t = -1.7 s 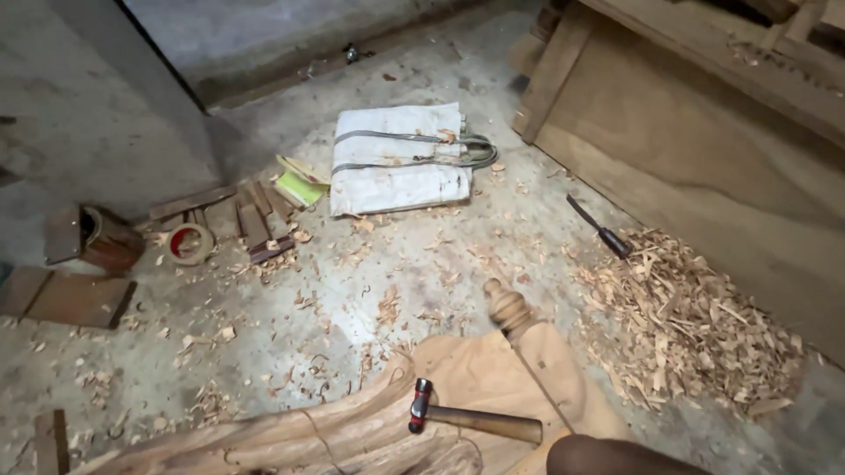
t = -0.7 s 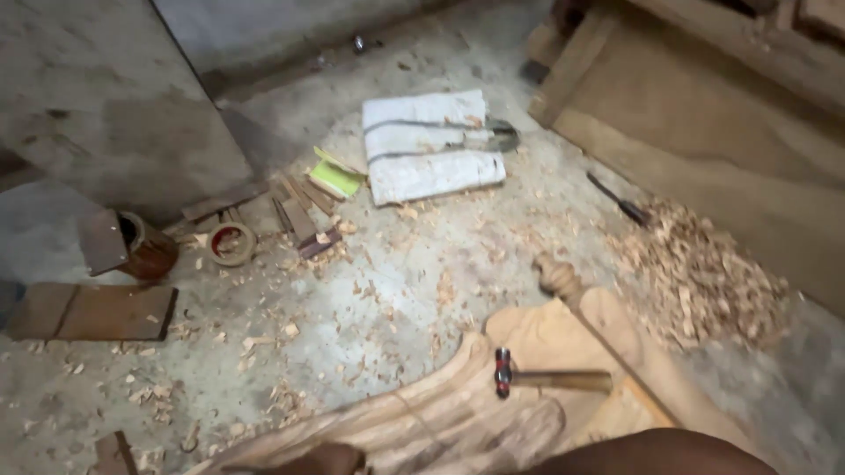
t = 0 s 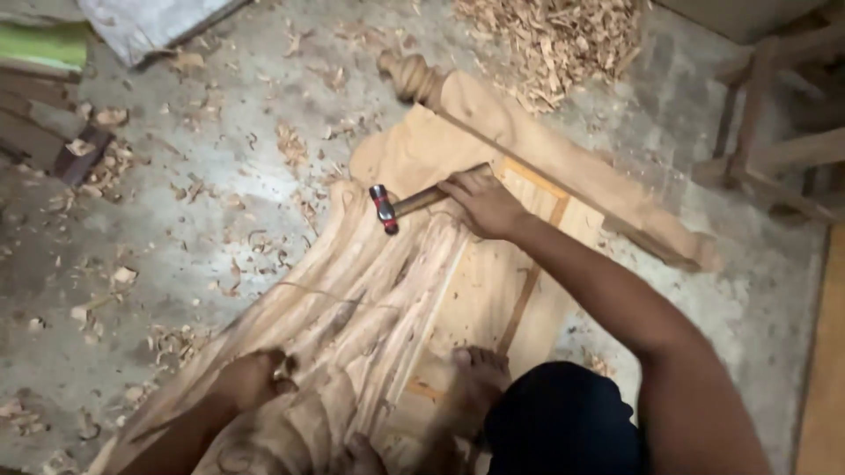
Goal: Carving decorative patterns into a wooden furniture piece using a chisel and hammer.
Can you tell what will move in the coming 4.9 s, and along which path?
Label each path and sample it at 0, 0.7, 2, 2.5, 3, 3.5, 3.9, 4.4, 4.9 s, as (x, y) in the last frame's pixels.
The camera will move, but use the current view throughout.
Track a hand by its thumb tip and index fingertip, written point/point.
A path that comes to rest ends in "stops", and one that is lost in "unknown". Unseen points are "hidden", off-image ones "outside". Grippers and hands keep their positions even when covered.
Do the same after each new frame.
red and black ball-peen hammer with wooden handle: (422, 199) (530, 219) (554, 299) (649, 274) (618, 228) (594, 208) (597, 174) (557, 170) (542, 166)
long carving chisel with wooden handle: (238, 389) (431, 311) (555, 195) (558, 214) (553, 209) (532, 194) (517, 174) (510, 171) (497, 174)
left hand: (290, 382)/(285, 366) (464, 337)/(468, 323) (582, 212)/(558, 207) (576, 228)/(565, 226) (567, 218)/(558, 218) (543, 197)/(549, 199) (532, 177)/(532, 176) (523, 172)/(523, 169) (509, 180)/(514, 174)
right hand: (460, 217)/(442, 183) (525, 238)/(536, 227) (538, 314)/(541, 312) (612, 265)/(623, 263) (592, 233)/(600, 234) (582, 218)/(589, 219) (571, 189)/(579, 183) (551, 175)/(559, 170) (550, 181)/(554, 172)

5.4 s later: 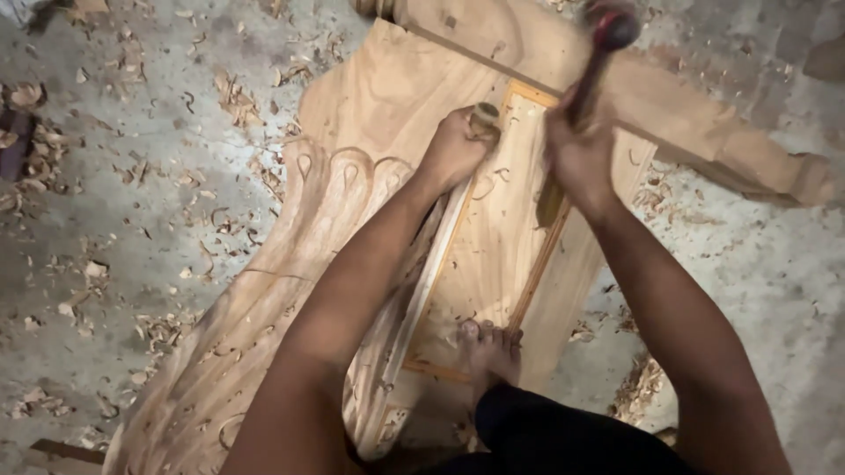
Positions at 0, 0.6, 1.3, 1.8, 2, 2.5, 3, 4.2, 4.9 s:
red and black ball-peen hammer with wooden handle: (586, 90) (574, 108) (591, 107) (527, 159) (599, 124) (527, 171) (569, 167) (534, 205) (547, 209)
long carving chisel with wooden handle: (478, 124) (479, 133) (485, 143) (484, 150) (487, 153) (486, 161) (491, 169) (492, 188) (494, 192)
left hand: (493, 134)/(496, 122) (493, 141)/(499, 127) (495, 155)/(499, 146) (497, 160)/(498, 156) (501, 164)/(503, 156) (500, 171)/(498, 171) (506, 181)/(509, 173) (500, 198)/(505, 193) (502, 205)/(502, 201)
right hand: (545, 122)/(555, 102) (544, 137)/(555, 124) (552, 142)/(557, 118) (540, 168)/(551, 164) (553, 157)/(561, 145) (541, 182)/(549, 173) (550, 184)/(560, 183) (537, 207)/(544, 203) (529, 221)/(539, 215)

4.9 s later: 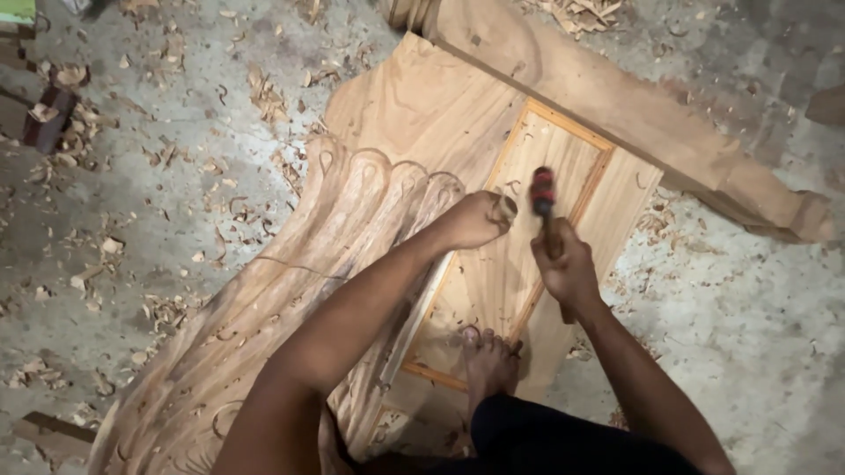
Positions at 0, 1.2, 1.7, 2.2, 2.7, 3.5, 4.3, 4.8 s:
red and black ball-peen hammer with wooden handle: (549, 230) (540, 251) (543, 256) (547, 264) (627, 223) (455, 96) (517, 59) (489, 115)
long carving chisel with wooden handle: (498, 211) (311, 236) (388, 187) (380, 141) (386, 132) (413, 123) (432, 122) (446, 126)
left hand: (505, 224)/(505, 221) (373, 223)/(359, 202) (422, 185)/(408, 170) (404, 96)/(399, 119) (412, 89)/(404, 112) (426, 111)/(430, 112) (445, 130)/(451, 114) (457, 135)/(464, 129)
right hand: (531, 240)/(541, 235) (521, 261)/(527, 257) (526, 263)/(530, 249) (523, 275)/(527, 261) (589, 229)/(594, 221) (479, 114)/(461, 94) (494, 72)/(505, 59) (500, 134)/(500, 121)

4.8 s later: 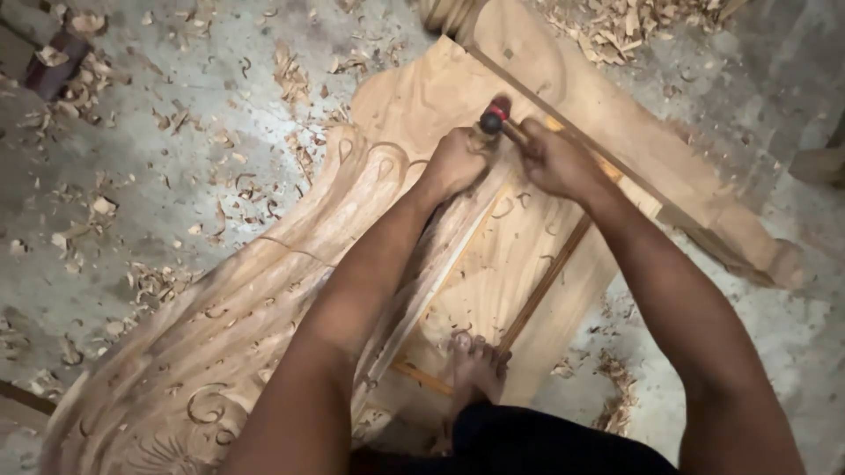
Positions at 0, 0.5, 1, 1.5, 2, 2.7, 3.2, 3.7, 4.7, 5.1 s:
red and black ball-peen hammer with wooden handle: (519, 137) (580, 104) (531, 148) (580, 140) (541, 168) (542, 178) (560, 193) (530, 230) (558, 189) (497, 114)
long carving chisel with wooden handle: (477, 141) (482, 143) (487, 154) (488, 162) (496, 171) (496, 184) (495, 186) (464, 214) (429, 139) (447, 132)
left hand: (487, 151)/(492, 146) (488, 157)/(493, 150) (493, 166)/(494, 160) (496, 175)/(499, 167) (503, 182)/(502, 177) (505, 191)/(505, 181) (502, 201)/(507, 189) (480, 210)/(480, 209) (453, 124)/(451, 132) (464, 134)/(464, 129)
right hand: (527, 156)/(528, 144) (556, 109)/(569, 98) (535, 164)/(535, 152) (544, 152)/(554, 149) (540, 187)/(545, 183) (540, 192)/(546, 190) (534, 199)/(545, 196) (521, 233)/(533, 227) (534, 192)/(544, 183) (509, 130)/(509, 115)

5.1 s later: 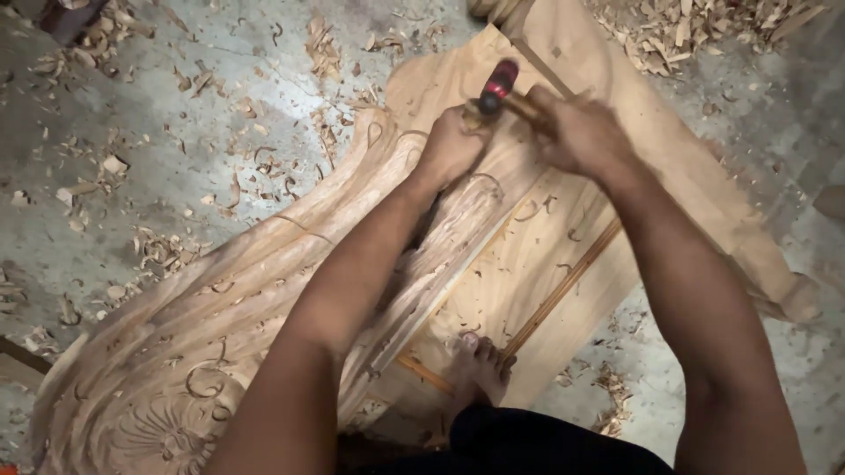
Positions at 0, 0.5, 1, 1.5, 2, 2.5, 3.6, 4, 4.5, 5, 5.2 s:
red and black ball-peen hammer with wooden handle: (526, 111) (580, 88) (526, 140) (579, 135) (548, 168) (529, 194) (519, 280) (532, 324) (548, 347) (570, 346) (567, 346)
long carving chisel with wooden handle: (469, 124) (477, 127) (478, 140) (492, 151) (493, 162) (486, 173) (390, 292) (530, 234) (531, 248) (534, 260) (532, 258)
left hand: (487, 128)/(486, 122) (487, 135)/(486, 130) (489, 148)/(489, 140) (501, 161)/(506, 151) (510, 173)/(503, 166) (506, 184)/(499, 181) (435, 331)/(451, 312) (554, 259)/(542, 239) (548, 274)/(537, 258) (548, 286)/(538, 271) (547, 284)/(538, 270)
right hand: (536, 129)/(538, 113) (547, 105)/(557, 99) (526, 161)/(531, 147) (544, 148)/(553, 139) (532, 178)/(541, 171) (518, 201)/(527, 196) (507, 284)/(514, 275) (516, 320)/(521, 318) (528, 345)/(534, 343) (548, 339)/(556, 338) (547, 342)/(556, 337)

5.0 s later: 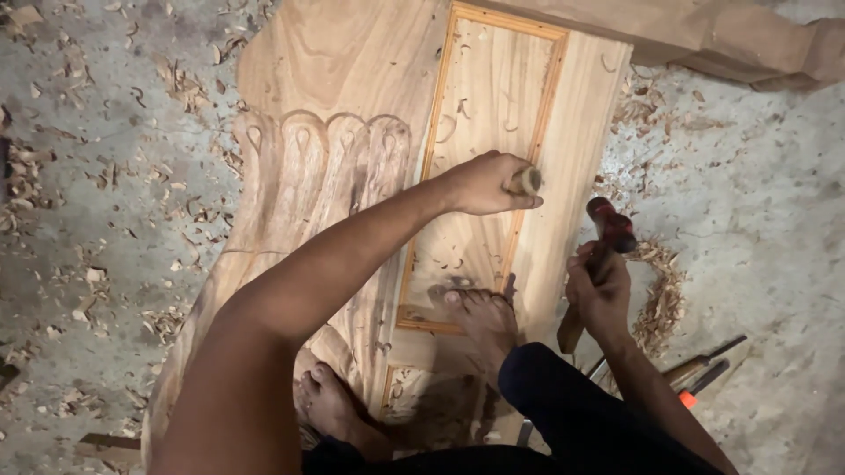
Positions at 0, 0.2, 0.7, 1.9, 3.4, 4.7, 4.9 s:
red and black ball-peen hammer with wooden handle: (599, 261) (594, 263) (581, 205) (580, 139) (525, 174) (543, 193) (523, 204)
long carving chisel with wooden handle: (518, 182) (515, 181) (513, 174) (485, 143) (478, 160) (488, 170) (484, 177)
left hand: (538, 206)/(529, 192) (536, 204)/(530, 191) (519, 187)/(523, 182) (491, 153)/(496, 137) (487, 170)/(492, 157) (487, 186)/(497, 178) (490, 185)/(501, 173)
right hand: (572, 261)/(581, 256) (570, 264)/(580, 256) (561, 206)/(569, 200) (543, 146)/(555, 139) (516, 180)/(524, 172) (523, 195)/(531, 188) (508, 209)/(515, 202)

